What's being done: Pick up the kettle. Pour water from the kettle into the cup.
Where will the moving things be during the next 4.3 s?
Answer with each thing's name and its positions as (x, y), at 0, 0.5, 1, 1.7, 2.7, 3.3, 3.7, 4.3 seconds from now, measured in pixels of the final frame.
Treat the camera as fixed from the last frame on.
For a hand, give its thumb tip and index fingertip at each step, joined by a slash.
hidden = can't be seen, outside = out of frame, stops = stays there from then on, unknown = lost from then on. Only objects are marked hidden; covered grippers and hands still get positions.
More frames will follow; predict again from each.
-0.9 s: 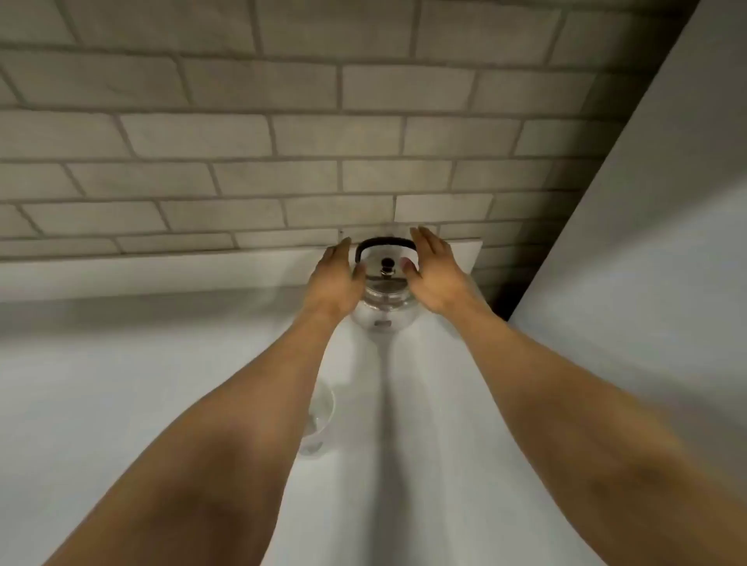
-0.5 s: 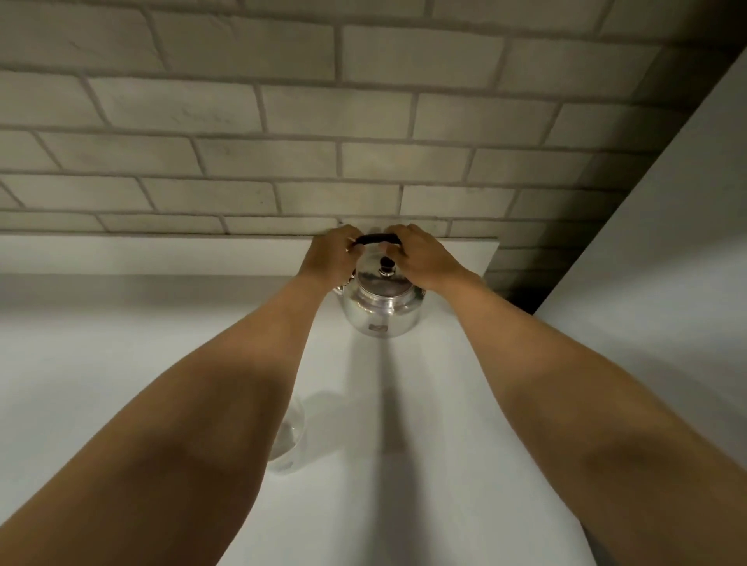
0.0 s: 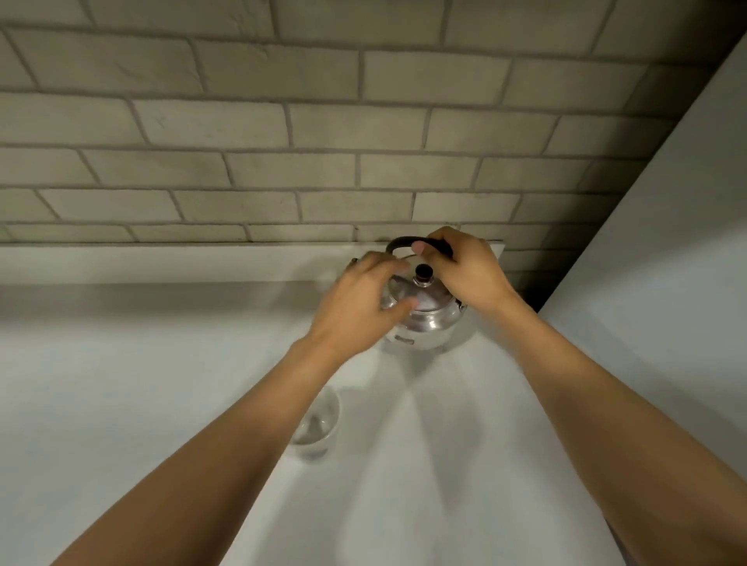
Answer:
silver kettle with black handle: (420, 301) (452, 397) (442, 454) (447, 427) (465, 431) (469, 427) (468, 424) (472, 418)
left hand: (415, 302)/(409, 267) (454, 411)/(436, 337) (441, 470)/(415, 398) (438, 438)/(406, 376) (446, 440)/(412, 376) (445, 436)/(414, 374) (445, 433)/(414, 372) (448, 427)/(417, 368)
right hand: (416, 242)/(424, 252) (439, 293)/(459, 312) (389, 365)/(414, 356) (329, 375)/(368, 341) (314, 382)/(350, 350) (315, 376)/(345, 353) (310, 378)/(344, 353) (311, 371)/(346, 344)

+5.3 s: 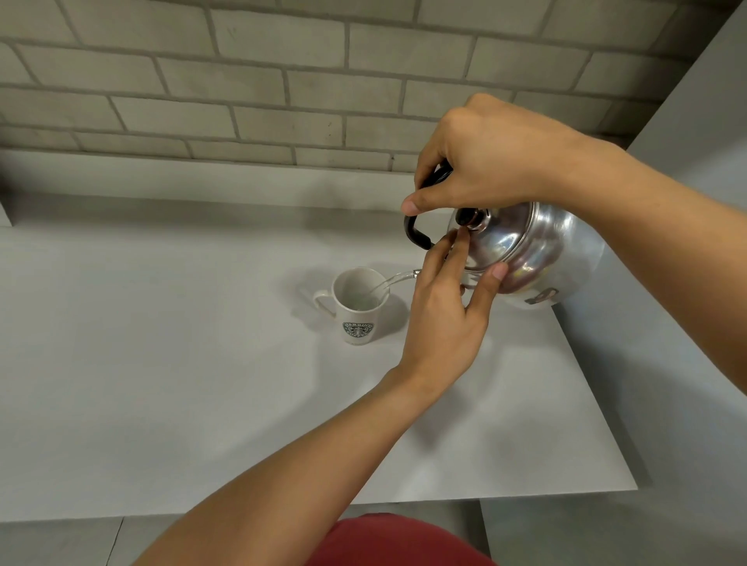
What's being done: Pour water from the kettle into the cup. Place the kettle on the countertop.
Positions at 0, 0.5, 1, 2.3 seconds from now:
silver kettle with black handle: (521, 249) (497, 274) (493, 286) (425, 214)
left hand: (493, 262)/(464, 226) (479, 285)/(454, 247) (450, 245)/(436, 221) (398, 179)/(402, 181)
right hand: (396, 201)/(416, 191) (412, 206)/(428, 199) (488, 204)/(489, 205) (463, 190)/(453, 182)

